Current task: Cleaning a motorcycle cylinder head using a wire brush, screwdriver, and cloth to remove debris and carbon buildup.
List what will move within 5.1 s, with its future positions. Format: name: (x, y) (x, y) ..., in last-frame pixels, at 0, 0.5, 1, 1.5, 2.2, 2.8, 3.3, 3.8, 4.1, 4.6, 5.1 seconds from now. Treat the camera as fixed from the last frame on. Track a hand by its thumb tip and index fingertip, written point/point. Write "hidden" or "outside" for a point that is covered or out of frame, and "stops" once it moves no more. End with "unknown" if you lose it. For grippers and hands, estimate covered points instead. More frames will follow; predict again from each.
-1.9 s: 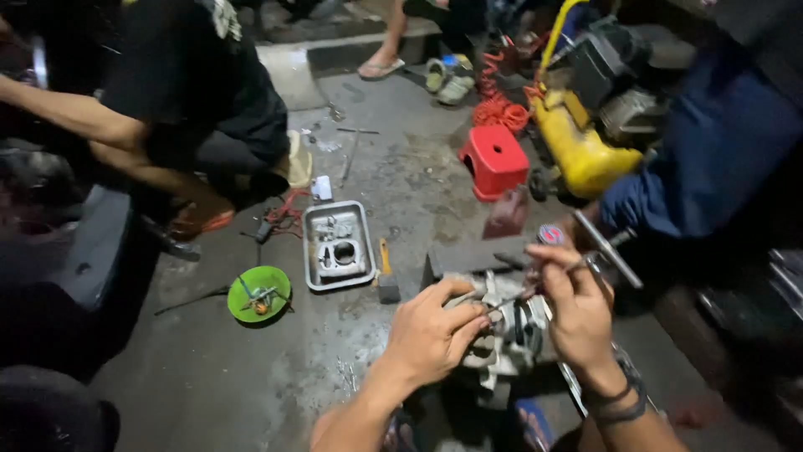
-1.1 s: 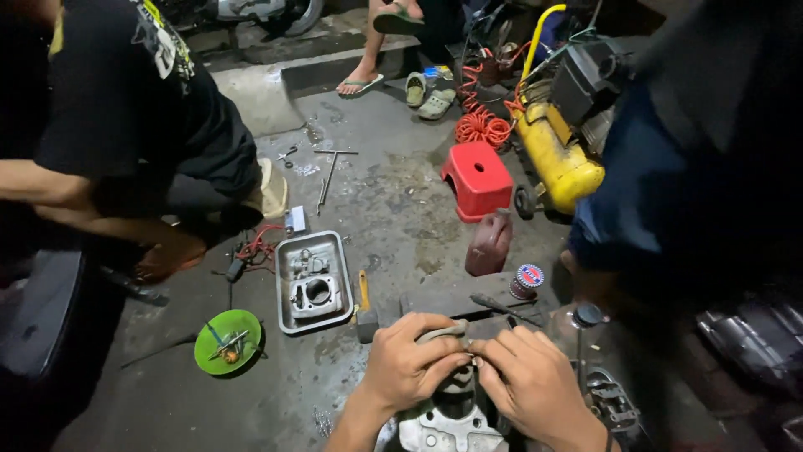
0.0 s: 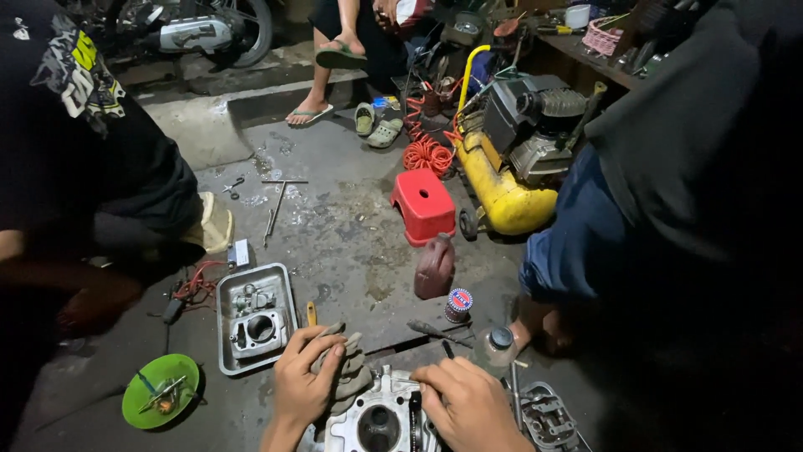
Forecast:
left hand: (338, 350)/(341, 341) (337, 351)/(340, 343) (338, 351)/(339, 342) (339, 352)/(340, 343) (338, 352)/(339, 344) (337, 351)/(340, 343) (339, 360)/(338, 349) (346, 362)/(342, 351) (354, 368)/(349, 354) (366, 376)/(356, 354) (370, 372)/(359, 352)
right hand: (427, 390)/(418, 381) (422, 391)/(414, 382) (420, 391)/(413, 384) (419, 392)/(413, 385) (420, 393)/(413, 384) (419, 388)/(412, 380) (431, 384)/(420, 367) (434, 396)/(416, 370) (438, 403)/(421, 377) (427, 396)/(408, 376) (424, 388)/(410, 385)

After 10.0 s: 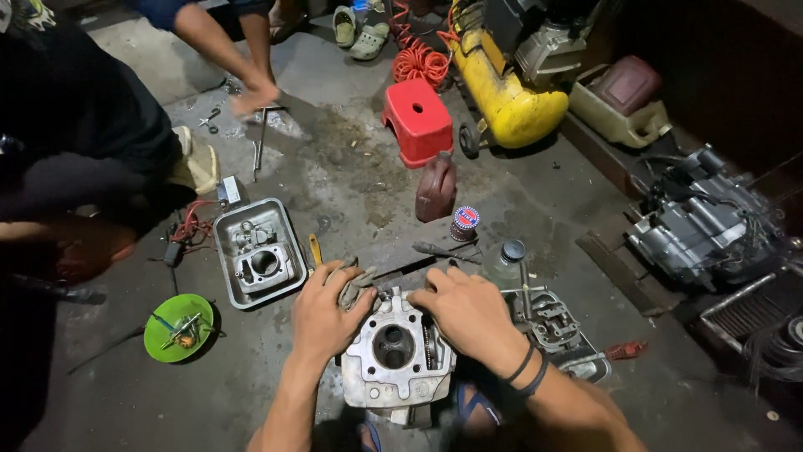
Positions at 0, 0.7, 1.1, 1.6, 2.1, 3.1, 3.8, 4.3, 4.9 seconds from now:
dirty grey cloth: (356, 286) (356, 286) (353, 288) (357, 291) (351, 287) (335, 281) (330, 286) (321, 303) outside
small metal scraper blade: (406, 298) (409, 303) (410, 296) (409, 296) (487, 251) (443, 162) hidden hidden hidden
clear plastic bottle with dark cap: (504, 264) (504, 264) (504, 264) (504, 264) (479, 244) (437, 212) (428, 226) stops
left hand: (373, 292)/(361, 274) (373, 291)/(363, 275) (369, 288)/(363, 277) (368, 286)/(364, 278) (361, 286)/(352, 273) (342, 270)/(336, 264) (335, 272)/(327, 266) (328, 285)/(313, 278) outside/(732, 433)
right hand: (431, 300)/(423, 305) (434, 309)/(420, 309) (429, 301)/(424, 304) (427, 305)/(431, 309) (493, 266)/(497, 245) (440, 191)/(455, 170) (442, 241)/(452, 253) (429, 263)/(437, 266) (700, 330)/(695, 333)

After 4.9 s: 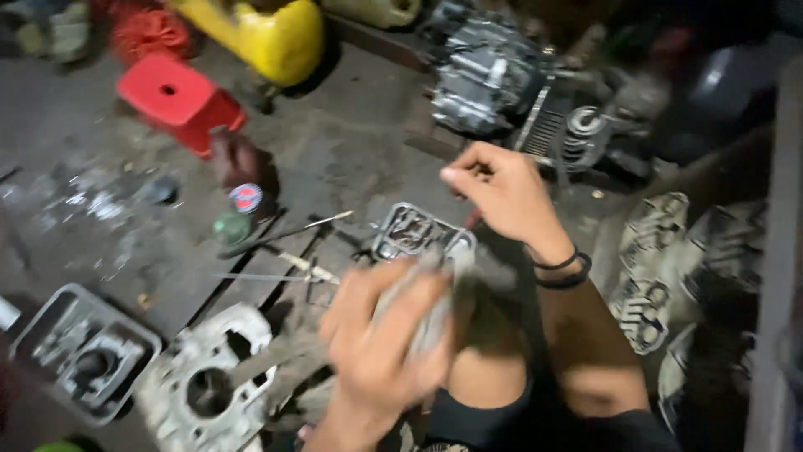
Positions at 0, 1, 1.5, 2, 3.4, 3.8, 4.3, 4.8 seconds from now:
dirty grey cloth: (439, 301) (438, 279) (441, 266) (382, 290) (362, 443) outside outside outside
wire brush with red handle: (467, 226) (456, 244) (503, 237) (462, 243) (456, 265) (441, 281) stops
left hand: (449, 299)/(446, 272) (442, 269)/(435, 266) (444, 266)/(432, 247) (381, 291)/(369, 262) (366, 440)/(349, 434) outside outside (357, 430)/(352, 418)
right hand: (452, 177)/(454, 181) (474, 241)/(476, 234) (525, 265)/(531, 252) (478, 264)/(482, 256) (468, 296)/(477, 277) (456, 243)/(453, 233) (342, 442)/(345, 437) (377, 326)/(364, 346)

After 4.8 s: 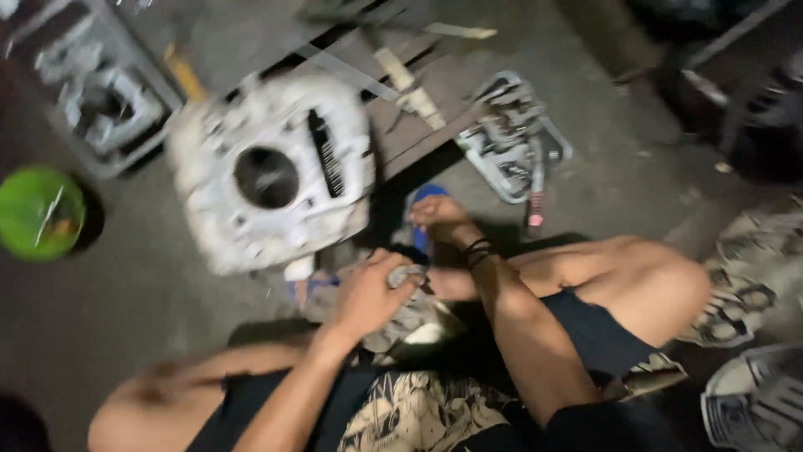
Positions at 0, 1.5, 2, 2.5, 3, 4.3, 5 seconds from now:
dirty grey cloth: (399, 308) (416, 258) (166, 160) (264, 20) (224, 5) stops
wire brush with red handle: (537, 182) (585, 136) outside (546, 70) (415, 115) (370, 52) (307, 16)
left hand: (415, 279)/(411, 265) (425, 269)/(413, 244) (168, 152)/(117, 110) (239, 40)/(238, 16) (349, 144)/(267, 68) (359, 154)/(270, 85) (362, 148)/(272, 80)
right hand: (440, 194)/(416, 206) (561, 164)/(577, 161) (600, 96)/(628, 78) (544, 157)/(562, 115) (493, 198)/(470, 151) (452, 137)/(438, 94) (406, 97)/(379, 42)

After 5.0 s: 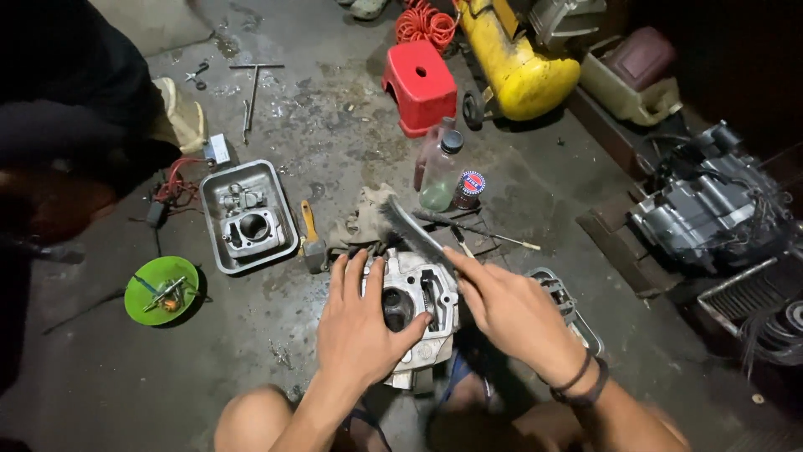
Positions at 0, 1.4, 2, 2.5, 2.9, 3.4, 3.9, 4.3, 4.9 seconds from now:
wire brush with red handle: (427, 241) (433, 254) (477, 276) (514, 269) (480, 287) (466, 269) (437, 232) (435, 231) (451, 260)
left hand: (427, 319)/(377, 260) (425, 323)/(374, 263) (423, 328)/(376, 267) (426, 321)/(373, 264) (444, 343)/(390, 257) stops
right hand: (472, 294)/(460, 257) (486, 307)/(468, 269) (524, 331)/(504, 290) (558, 339)/(550, 293) (527, 348)/(511, 312) (503, 328)/(491, 293) (475, 303)/(469, 268) (472, 302)/(468, 268) (488, 326)/(485, 306)

